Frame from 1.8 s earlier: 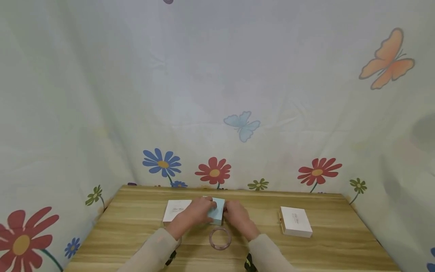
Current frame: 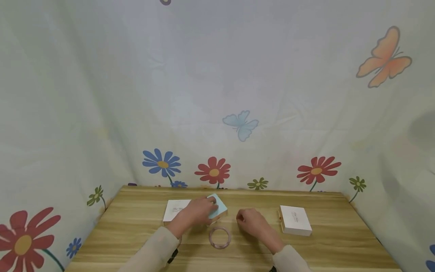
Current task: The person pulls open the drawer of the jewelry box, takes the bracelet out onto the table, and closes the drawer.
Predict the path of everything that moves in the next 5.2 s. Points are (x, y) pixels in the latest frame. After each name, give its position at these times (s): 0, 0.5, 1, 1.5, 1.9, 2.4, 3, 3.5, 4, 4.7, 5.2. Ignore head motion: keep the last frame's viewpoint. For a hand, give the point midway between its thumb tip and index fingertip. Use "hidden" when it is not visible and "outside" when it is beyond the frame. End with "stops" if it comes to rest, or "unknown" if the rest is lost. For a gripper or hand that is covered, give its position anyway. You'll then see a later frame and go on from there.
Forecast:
left hand: (211, 213) (210, 214) (212, 214) (213, 213) (214, 213) (214, 212) (215, 213) (216, 213) (229, 215) (250, 223) (260, 224)
right hand: (233, 217) (233, 218) (235, 216) (236, 218) (235, 219) (227, 215) (230, 217) (234, 218) (244, 214) (265, 212) (278, 211)

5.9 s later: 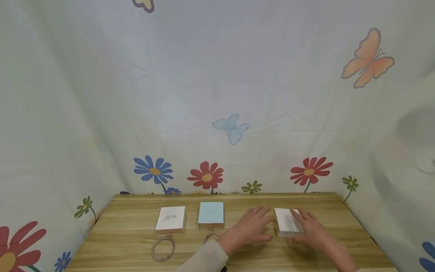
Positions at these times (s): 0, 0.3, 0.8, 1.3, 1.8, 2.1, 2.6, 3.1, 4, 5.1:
white jewelry box with drawer: (290, 222) (290, 222) (290, 223) (290, 222) (288, 222) (286, 222) (276, 222) (272, 221) stops
left hand: (268, 225) (274, 225) (278, 223) (277, 224) (276, 224) (272, 225) (263, 222) (258, 218) (274, 226) (259, 225)

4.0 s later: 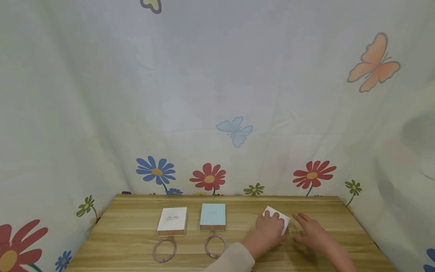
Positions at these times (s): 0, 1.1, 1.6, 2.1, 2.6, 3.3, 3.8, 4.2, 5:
left hand: (277, 229) (261, 228) (262, 224) (275, 224) (278, 221) (268, 225) (263, 226) stops

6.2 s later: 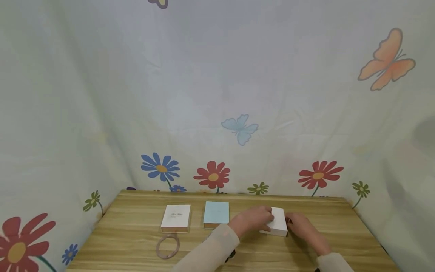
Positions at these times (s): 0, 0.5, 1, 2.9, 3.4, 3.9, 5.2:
right hand: (280, 220) (280, 221) (286, 222) (304, 223) (304, 224) unknown

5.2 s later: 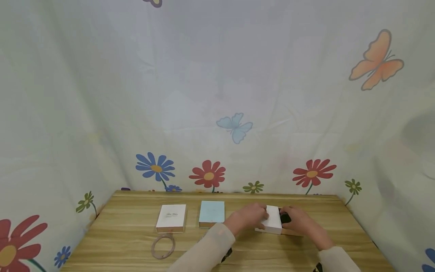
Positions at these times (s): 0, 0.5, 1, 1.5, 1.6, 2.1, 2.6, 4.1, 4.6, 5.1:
pale translucent bangle bracelet: hidden hidden hidden hidden hidden hidden hidden (288, 222) (285, 225) (278, 229)
right hand: (275, 218) (274, 217) (274, 217) (274, 216) (274, 216) (274, 217) (275, 218) (275, 223) (272, 225) (265, 230)

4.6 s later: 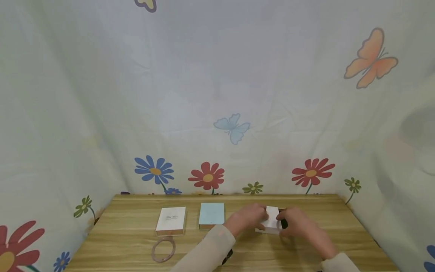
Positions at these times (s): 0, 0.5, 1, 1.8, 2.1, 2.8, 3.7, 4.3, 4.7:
pale translucent bangle bracelet: (285, 225) (278, 229) (274, 237) (268, 244) stops
right hand: (272, 225) (265, 230) (261, 238) (256, 245) (255, 246) (255, 246) (252, 244) (251, 242) (254, 239)

